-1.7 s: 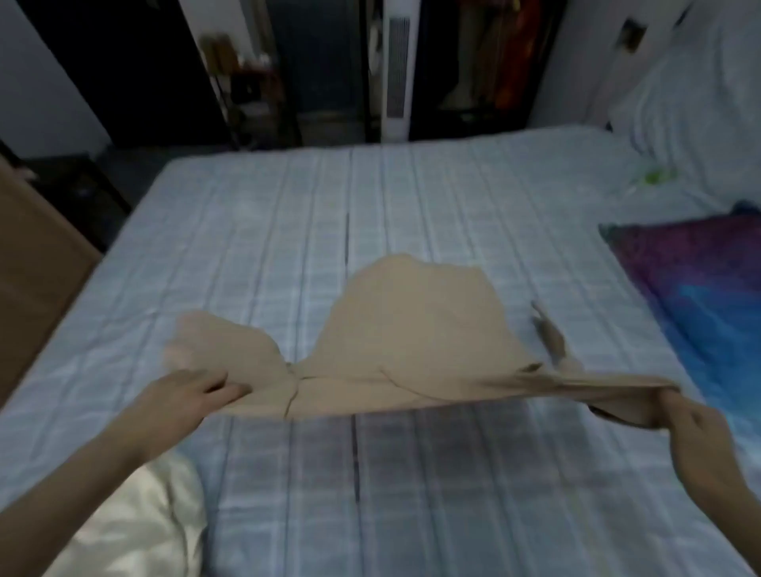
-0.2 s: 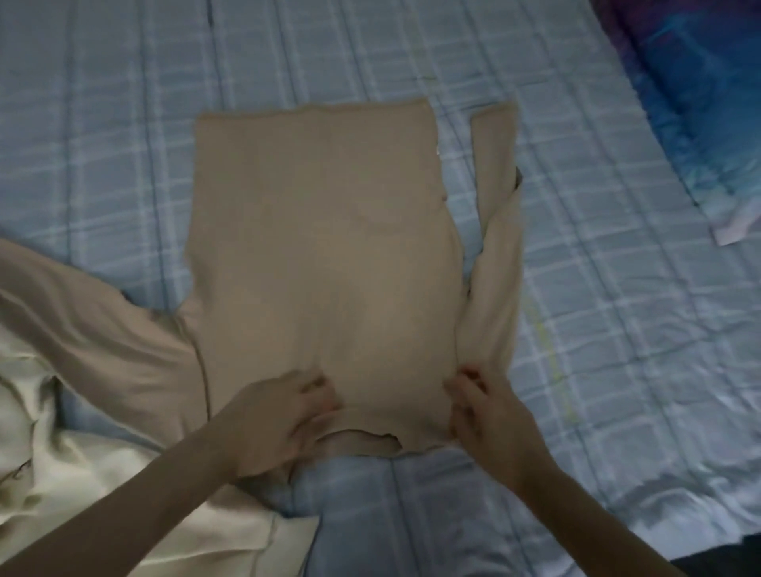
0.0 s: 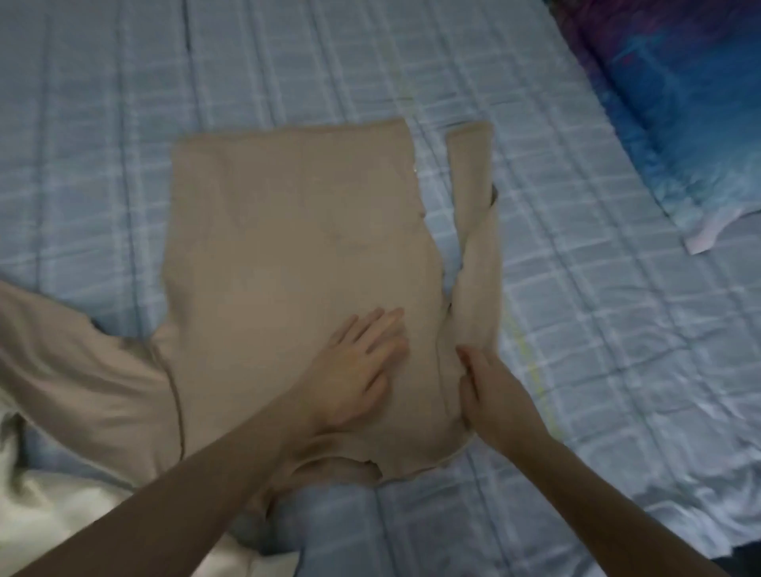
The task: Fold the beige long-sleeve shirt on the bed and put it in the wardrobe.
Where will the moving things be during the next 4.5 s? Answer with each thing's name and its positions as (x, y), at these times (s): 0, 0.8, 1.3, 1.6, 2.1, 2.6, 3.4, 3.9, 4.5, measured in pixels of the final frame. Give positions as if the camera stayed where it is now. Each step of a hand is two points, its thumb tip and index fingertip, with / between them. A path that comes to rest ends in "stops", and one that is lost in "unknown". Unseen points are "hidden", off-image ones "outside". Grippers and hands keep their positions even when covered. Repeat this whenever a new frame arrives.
beige long-sleeve shirt: (303, 303) (312, 283) (320, 283) (305, 295) (320, 300) (293, 317) (296, 319) (305, 314) (298, 315)
left hand: (381, 377)/(401, 336) (428, 354)/(426, 312) (427, 348)/(427, 311) (435, 357)/(430, 307) (378, 277)/(403, 289) (233, 378)/(238, 384) (201, 375)/(185, 370) (234, 399)/(233, 357) (183, 369)/(180, 367)
right hand: (465, 375)/(461, 349) (473, 185)/(453, 204) (640, 231)/(639, 244) (728, 283)/(724, 278) (491, 263)/(497, 253) (465, 390)/(488, 349) (462, 405)/(463, 385) (407, 350)/(417, 313) (386, 382)/(396, 336)

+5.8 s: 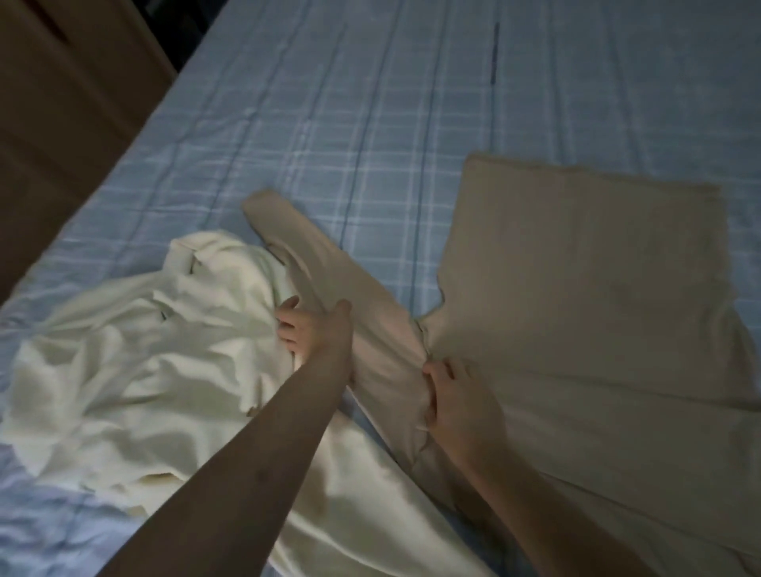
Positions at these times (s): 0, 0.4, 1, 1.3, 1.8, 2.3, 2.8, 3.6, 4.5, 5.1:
beige long-sleeve shirt: (577, 351) (572, 352) (576, 352) (577, 357) (584, 361) (595, 359) (606, 360) (604, 365) (600, 361) (593, 362)
left hand: (345, 306)/(299, 302) (354, 316)/(315, 312) (358, 313)/(319, 314) (362, 300)/(324, 336) (313, 264)/(319, 265) (348, 232)/(334, 233) (484, 387)/(526, 344) (426, 492)/(453, 415) (487, 412)/(495, 369) (438, 515)/(474, 468)
right hand: (431, 409)/(429, 386) (430, 419)/(432, 387) (430, 408)/(428, 369) (437, 428)/(430, 379) (434, 413)/(437, 377) (447, 383)/(444, 368) (695, 351)/(692, 350) outside outside outside/(660, 522)

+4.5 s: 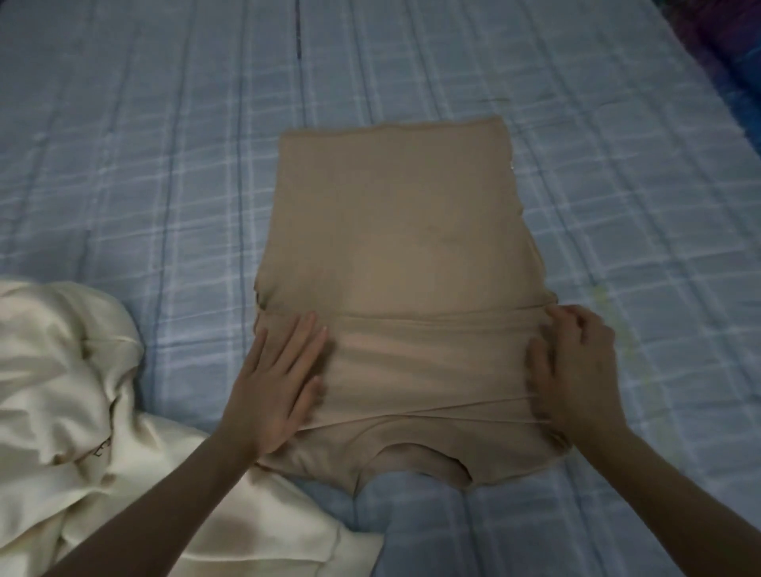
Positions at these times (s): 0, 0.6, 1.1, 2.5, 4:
beige long-sleeve shirt: (402, 297) (403, 299) (401, 295) (402, 275) (398, 268)
left hand: (314, 376)/(319, 334) (286, 487)/(315, 431) (273, 440)/(289, 426) (245, 445)/(291, 395) (306, 328)/(320, 297)
right hand: (539, 340)/(555, 313) (535, 493)/(481, 420) (531, 431)/(509, 413) (577, 404)/(521, 367) (490, 302)/(490, 267)

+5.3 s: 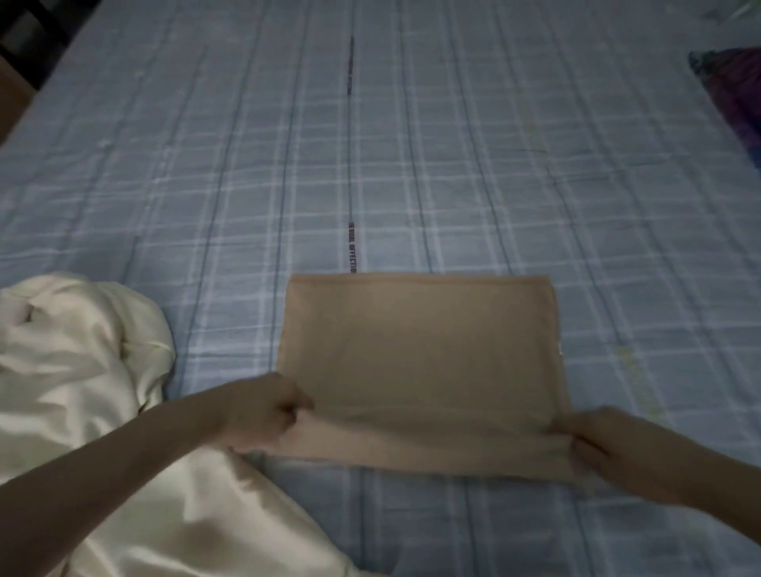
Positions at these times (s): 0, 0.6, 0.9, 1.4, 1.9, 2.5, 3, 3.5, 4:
beige long-sleeve shirt: (422, 381) (429, 334) (425, 338) (432, 339) (439, 331) (336, 334) (338, 329) (348, 329) (344, 321)
left hand: (291, 419)/(311, 427) (320, 296)/(324, 276) (359, 343)/(369, 310) (433, 325)/(430, 295) (432, 328)/(429, 293) (305, 300)/(312, 305) (281, 318)/(282, 300) (321, 380)/(332, 325) (320, 376)/(346, 336)
right hand: (562, 439)/(546, 447) (534, 292)/(535, 264) (497, 319)/(512, 293) (517, 302)/(521, 291) (504, 280)/(513, 291) (336, 257)/(338, 243) (351, 332)/(365, 292) (367, 346)/(373, 308) (383, 367)/(374, 345)

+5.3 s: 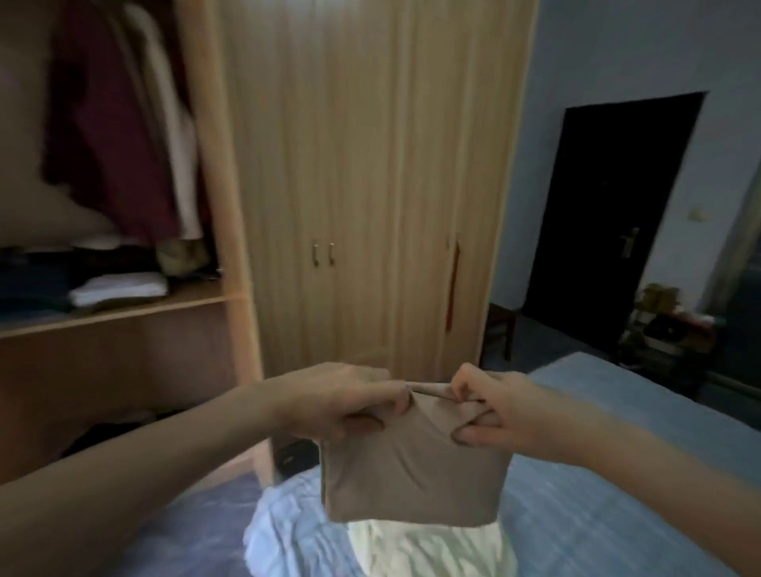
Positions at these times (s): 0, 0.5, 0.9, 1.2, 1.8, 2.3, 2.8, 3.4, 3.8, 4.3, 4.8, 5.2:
beige long-sleeve shirt: (414, 458) (7, 466) outside (28, 343) (53, 311) (70, 281) (106, 241) (125, 276) (128, 283) stops
left hand: (380, 426)/(391, 408) outside outside outside (21, 302)/(32, 288) (44, 276)/(44, 272) (80, 256)/(87, 245) (121, 264)/(129, 263) (121, 274)/(121, 269) (123, 277)/(121, 269) (121, 273)/(117, 267) (115, 278)/(119, 269)
right hand: (451, 436)/(461, 400) (59, 424)/(62, 397) (17, 367)/(21, 351) (65, 314)/(73, 304) (86, 295)/(89, 290) (90, 267)/(88, 260) (136, 243)/(123, 239) (127, 258)/(131, 259) (128, 270)/(136, 268) (128, 270)/(136, 267) (123, 267)/(136, 265) (130, 274)/(142, 267)

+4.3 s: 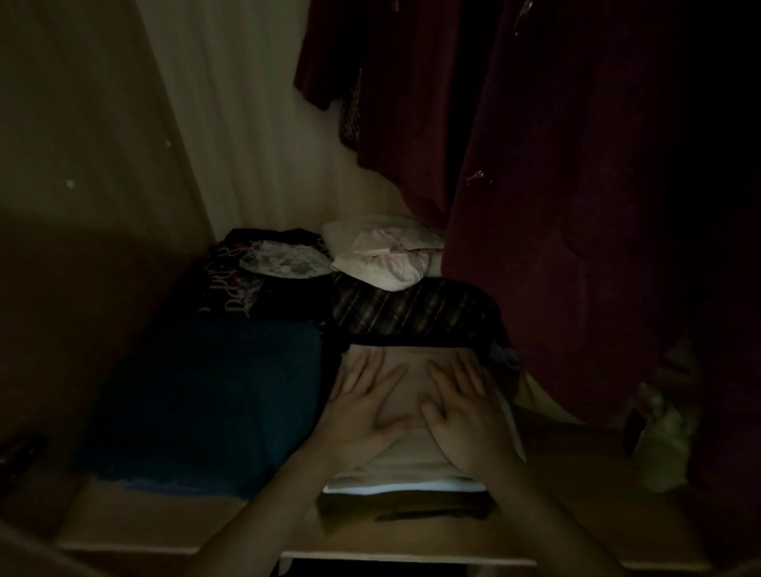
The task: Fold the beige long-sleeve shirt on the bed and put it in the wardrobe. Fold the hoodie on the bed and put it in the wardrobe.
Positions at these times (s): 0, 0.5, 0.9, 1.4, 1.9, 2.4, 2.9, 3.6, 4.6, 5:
left hand: (415, 420)/(403, 363) (425, 445)/(403, 383) outside/(438, 480) outside unknown
right hand: (429, 399)/(432, 357) (430, 416)/(446, 379) (491, 557)/(510, 486) outside unknown

